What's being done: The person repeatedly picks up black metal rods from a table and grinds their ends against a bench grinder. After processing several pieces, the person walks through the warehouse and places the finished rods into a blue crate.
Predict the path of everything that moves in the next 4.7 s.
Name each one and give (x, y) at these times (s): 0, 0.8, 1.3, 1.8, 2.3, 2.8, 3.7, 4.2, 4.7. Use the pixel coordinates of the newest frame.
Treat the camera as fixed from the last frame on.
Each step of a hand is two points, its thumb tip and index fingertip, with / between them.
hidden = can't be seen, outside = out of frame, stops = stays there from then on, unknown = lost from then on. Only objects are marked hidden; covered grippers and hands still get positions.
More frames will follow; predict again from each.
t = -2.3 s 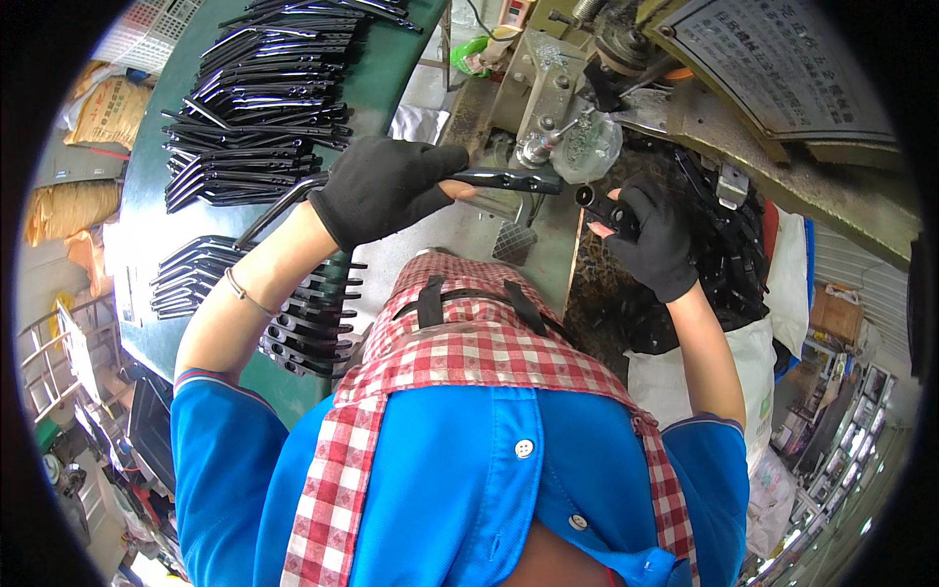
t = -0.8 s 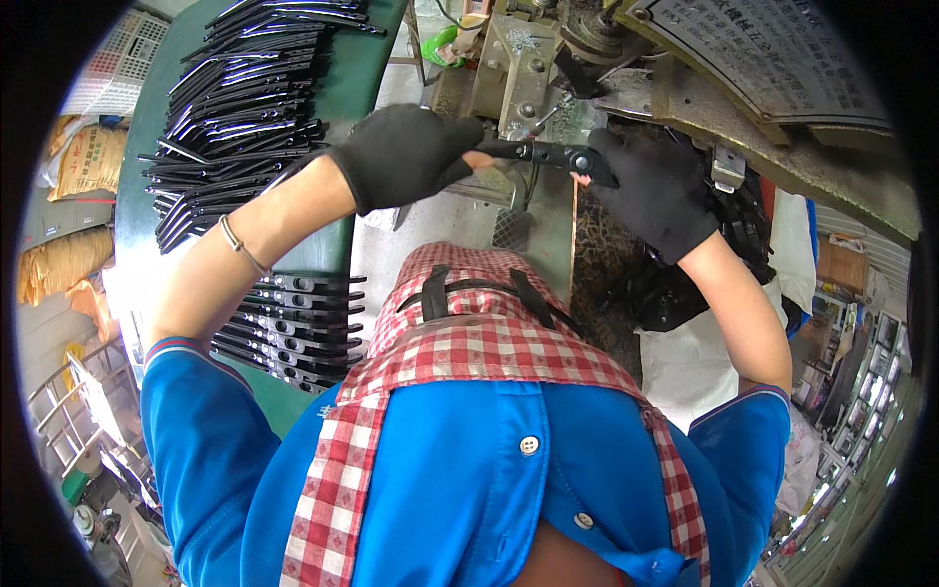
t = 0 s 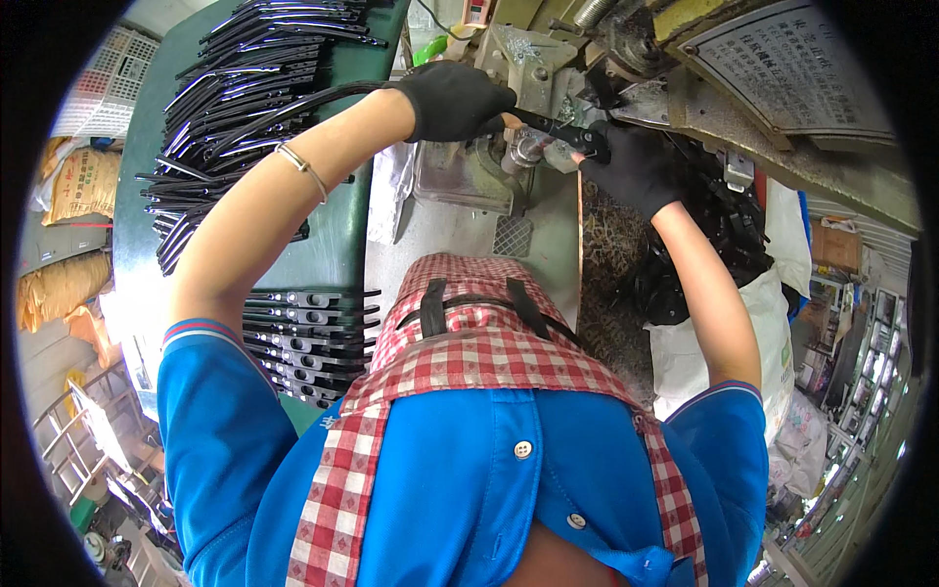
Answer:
bent black metal rod: (408, 91) (372, 92) (278, 205) (209, 320) (244, 299) stops
bent black metal rod: hidden hidden hidden hidden hidden (253, 234) (448, 204) (451, 207) (451, 213)
black plastic bracket: (584, 139) (588, 140) (507, 171) (324, 299) stops
black plastic bracket: hidden hidden hidden hidden hidden (706, 209) (664, 189) (659, 189) (652, 196)
left hand: (512, 125)/(496, 107) (479, 121)/(481, 99) (399, 189)/(414, 169) (256, 318)/(254, 302) (265, 261)/(267, 243) (275, 241)/(281, 218) (525, 212)/(515, 183) (520, 215)/(512, 178) (544, 212)/(510, 211)
right hand: (577, 159)/(595, 141) (561, 164)/(563, 154) (555, 124)/(565, 102) (562, 132)/(573, 130) (574, 112)/(568, 113) (685, 202)/(704, 203) (774, 178)/(759, 173) (763, 165)/(753, 162) (755, 174)/(750, 187)

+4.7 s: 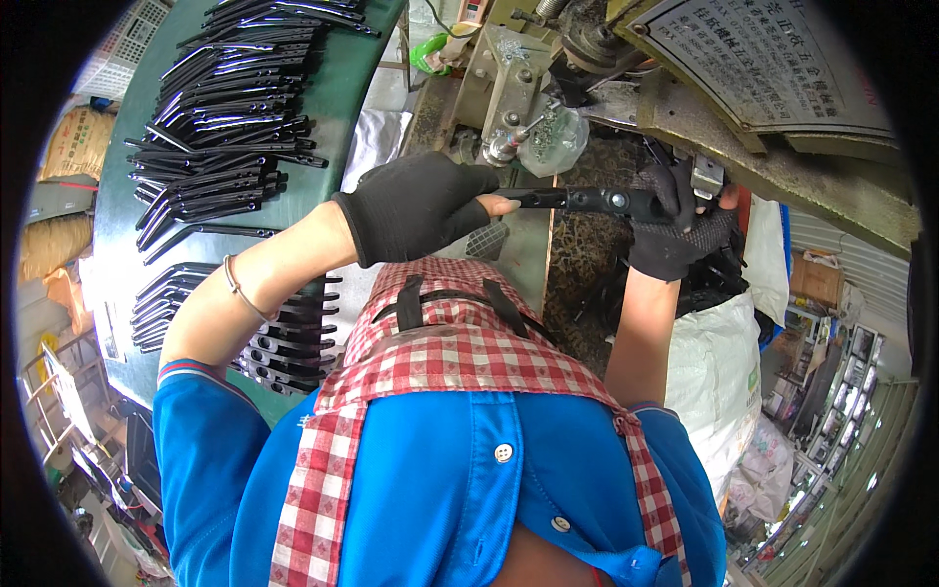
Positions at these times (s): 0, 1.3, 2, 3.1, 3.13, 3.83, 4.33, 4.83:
bent black metal rod: (411, 203) (385, 101) (377, 72) (376, 78) (374, 77) (379, 68) (392, 62) (371, 95)
black plastic bracket: (619, 201) (574, 130) (574, 132) (576, 133) (575, 132) (579, 131) (577, 139) (576, 151)
left hand: (504, 208)/(472, 206) (498, 115)/(471, 110) (510, 108)/(491, 94) (503, 116)/(489, 98) (504, 115)/(489, 97) (506, 111)/(482, 96) (502, 109)/(490, 90) (451, 121)/(449, 107)
right hand: (733, 189)/(727, 202) (609, 125)/(606, 118) (613, 117)/(597, 137) (583, 165)/(588, 187) (577, 181)/(587, 201) (574, 166)/(596, 136) (560, 164)/(582, 155) (529, 216)/(535, 201)

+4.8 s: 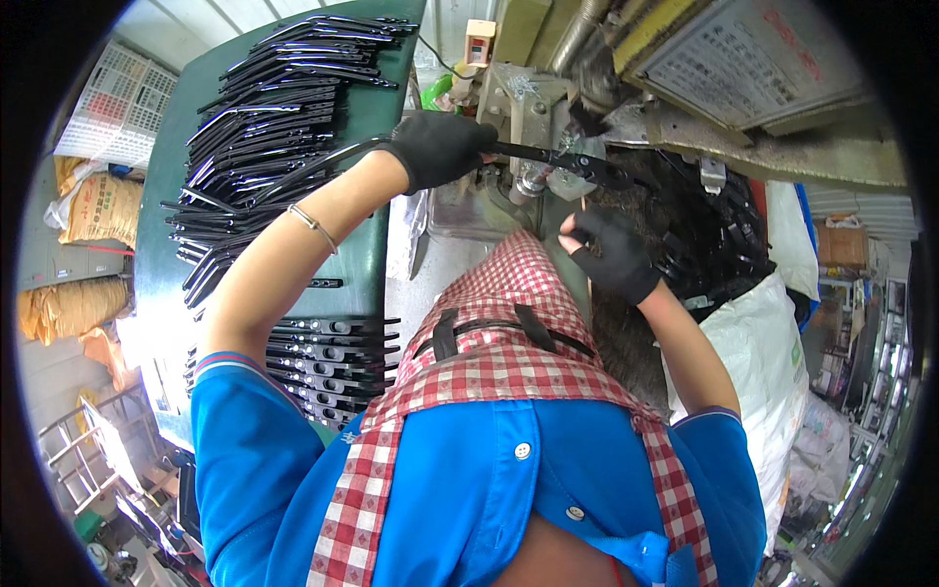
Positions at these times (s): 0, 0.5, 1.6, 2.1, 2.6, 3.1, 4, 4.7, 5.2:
bent black metal rod: (411, 144) (399, 146) (273, 309) stops
bent black metal rod: (271, 283) (271, 283) (271, 283) (265, 270) (354, 226) (448, 215) (414, 188) (405, 139) (401, 131)
black plastic bracket: (599, 170) (592, 138) (347, 309) stops
black plastic bracket: hidden hidden hidden hidden (734, 213) (642, 196) (591, 182) (586, 164) (598, 166)
left hand: (484, 160)/(480, 147) (513, 153)/(529, 135) (291, 285)/(289, 272) (275, 276)/(277, 264) (368, 234)/(373, 209) (496, 221)/(483, 206) (483, 194)/(459, 180) (492, 159)/(480, 146) (486, 158)/(486, 136)
right hand: (568, 236)/(571, 222) (573, 163)/(572, 156) (586, 137)/(587, 140) (643, 198)/(653, 192) (738, 205)/(728, 203) (738, 213)/(726, 199) (605, 207)/(617, 170) (588, 188)/(600, 167) (553, 240)/(556, 233)

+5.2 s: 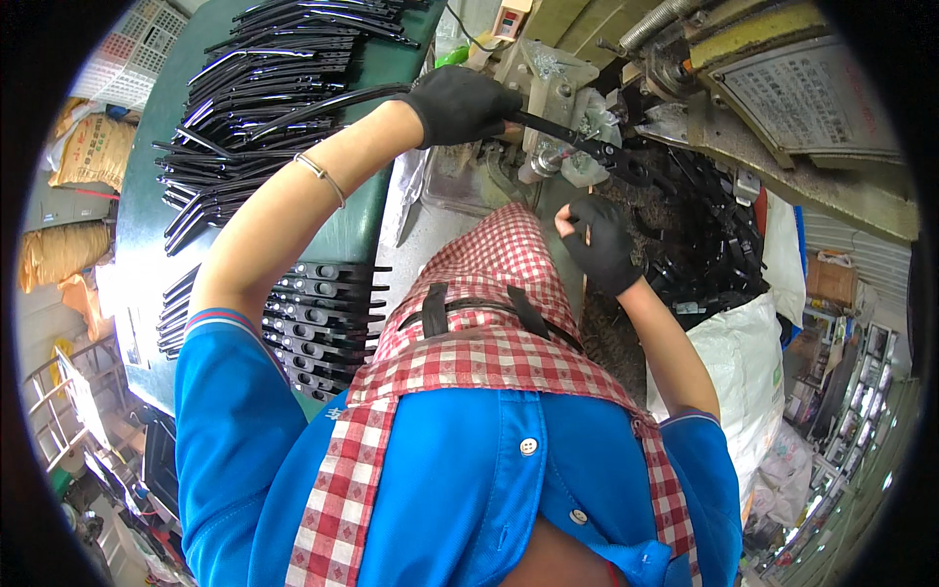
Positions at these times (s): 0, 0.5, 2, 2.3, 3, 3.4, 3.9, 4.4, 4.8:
bent black metal rod: (418, 91) (425, 81) (246, 254) stops
black plastic bracket: (616, 158) (602, 135) (333, 267) stops
left hand: (504, 131)/(506, 109) (524, 133)/(543, 117) (144, 332)/(127, 336) (143, 329)/(126, 327) (144, 328)/(119, 326) (142, 329)/(118, 330) (183, 276)/(166, 258) (400, 310)/(393, 281) (377, 352)/(363, 338)
right hand: (560, 225)/(564, 218) (578, 152)/(583, 142) (665, 140)/(663, 128) (685, 143)/(678, 131) (668, 181)/(652, 167) (642, 193)/(631, 184) (533, 220)/(533, 215) (496, 237)/(494, 232) (405, 190)/(400, 188)

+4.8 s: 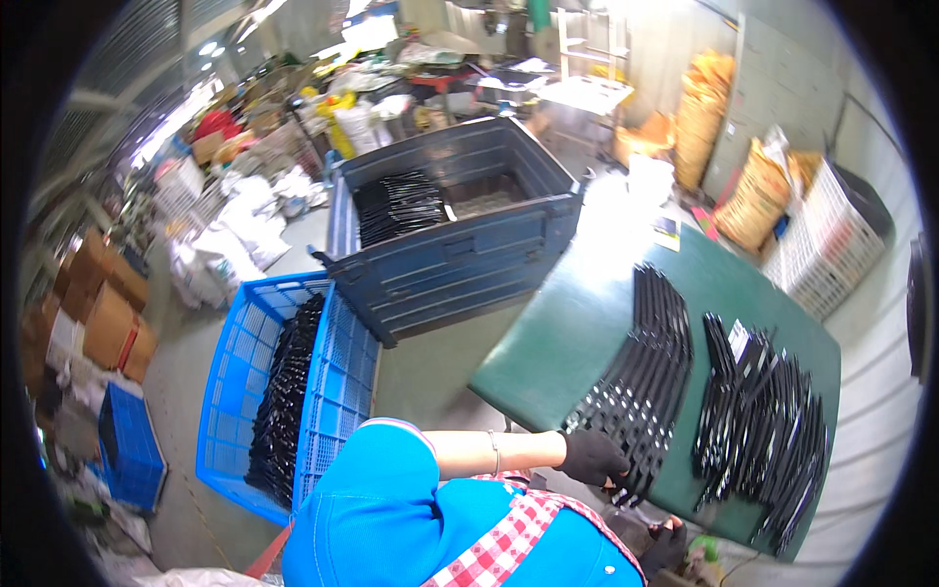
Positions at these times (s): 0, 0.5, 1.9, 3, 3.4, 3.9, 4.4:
bent black metal rod: hidden hidden (731, 440) (727, 568) (728, 577) (747, 572) (741, 556)
left hand: (603, 485)/(615, 478) (531, 438)/(548, 427) (706, 392)/(716, 398) outside/(699, 577) outside/(699, 586) outside outside
right hand: (670, 523)/(671, 519) (683, 471)/(684, 466) outside outside outside outside outside

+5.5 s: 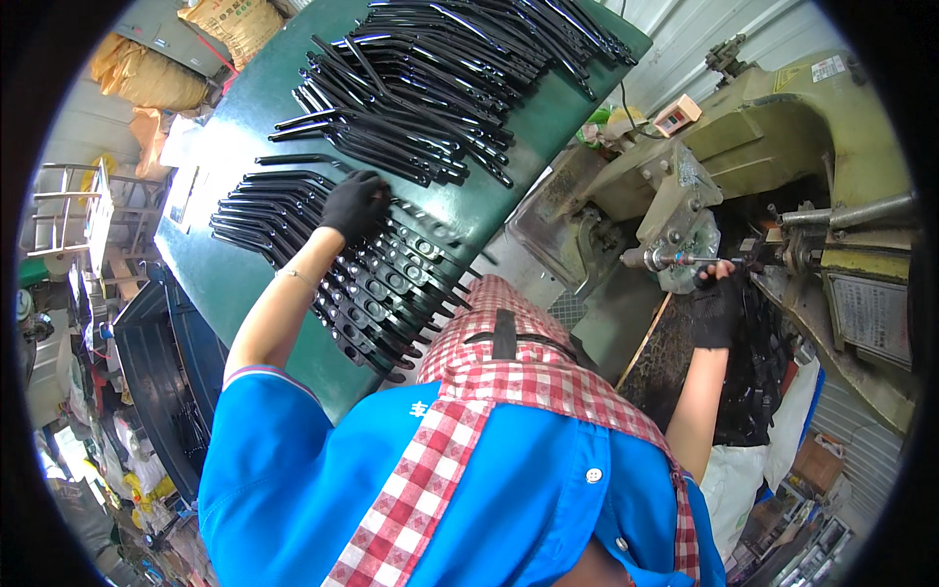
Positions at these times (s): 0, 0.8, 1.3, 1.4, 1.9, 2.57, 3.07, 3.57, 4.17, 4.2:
bent black metal rod: (359, 179) (383, 189) stops
bent black metal rod: hidden (397, 115) (600, 221) (608, 222) (582, 199) (611, 176) (612, 154) (590, 147) (536, 156) (509, 154)
black plastic bracket: hidden (703, 396) (723, 327) (723, 321) (708, 298) (727, 273) (718, 269) (708, 271) (703, 266) (673, 264)
left hand: (386, 195)/(389, 187) (394, 119)/(413, 105) (629, 257)/(639, 236) (643, 262)/(648, 240) (633, 251)/(633, 230) (667, 230)/(655, 213) (664, 225)/(657, 208) (645, 217)/(653, 204) (627, 224)/(642, 218) (585, 218)/(598, 211)
right hand: (718, 266)/(720, 263) (702, 394)/(707, 389) (766, 359)/(759, 345) (764, 354)/(756, 337) (725, 300)/(718, 312) (747, 281)/(739, 276) (731, 276)/(722, 284) (679, 279)/(677, 273) (675, 259)/(683, 257) (679, 257)/(685, 256)

